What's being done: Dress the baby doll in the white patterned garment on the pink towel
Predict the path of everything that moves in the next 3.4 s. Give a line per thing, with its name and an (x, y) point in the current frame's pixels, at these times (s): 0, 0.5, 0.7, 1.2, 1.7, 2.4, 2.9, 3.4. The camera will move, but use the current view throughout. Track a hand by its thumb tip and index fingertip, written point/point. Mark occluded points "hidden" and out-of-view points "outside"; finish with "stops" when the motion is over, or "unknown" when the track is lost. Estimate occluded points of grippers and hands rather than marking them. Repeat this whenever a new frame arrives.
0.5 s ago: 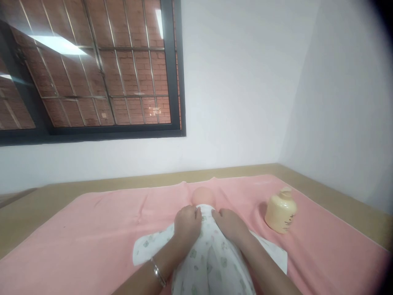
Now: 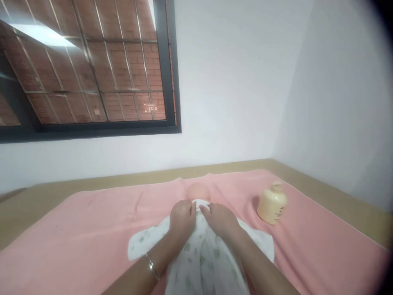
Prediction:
white patterned baby garment: (203, 250) (205, 264) (206, 265) (207, 266) (207, 265) (212, 272) (214, 264) (214, 255)
left hand: (192, 202)/(192, 213) (195, 203)/(193, 212) (196, 203)/(193, 214) (197, 204)/(194, 215) (198, 203)/(195, 214) stops
right hand: (203, 205)/(208, 214) (209, 207)/(211, 214) (208, 209)/(210, 215) (209, 202)/(212, 212) (208, 201)/(211, 210) (209, 204)/(212, 207) (210, 204)/(215, 212) (212, 204)/(218, 212)

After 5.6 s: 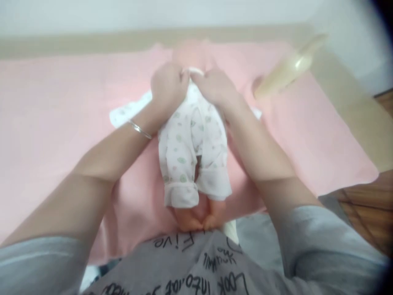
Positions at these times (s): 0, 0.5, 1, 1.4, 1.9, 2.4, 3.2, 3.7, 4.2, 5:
white patterned baby garment: (193, 133) (188, 142) (187, 138) stops
left hand: (184, 71)/(182, 85) (177, 75)/(175, 91) (173, 79)/(172, 93) (173, 78)/(171, 94) (175, 76)/(172, 93) (171, 75)/(171, 85) stops

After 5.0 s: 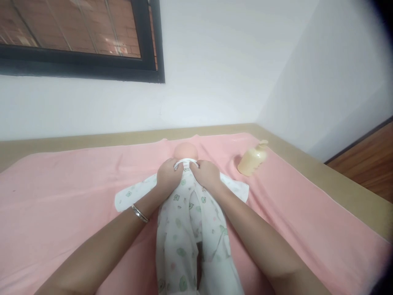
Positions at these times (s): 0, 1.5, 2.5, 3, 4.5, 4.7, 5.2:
white patterned baby garment: (191, 213) (190, 211) (190, 212) (190, 211) (188, 211) (188, 209) (185, 202)

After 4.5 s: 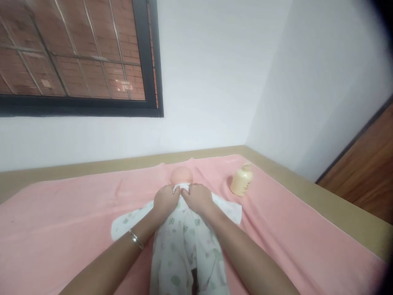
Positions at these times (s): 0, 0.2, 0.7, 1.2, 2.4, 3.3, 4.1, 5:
white patterned baby garment: (186, 235) (186, 233) (183, 226) (182, 224) (183, 228) (182, 229) (183, 233) (183, 233)

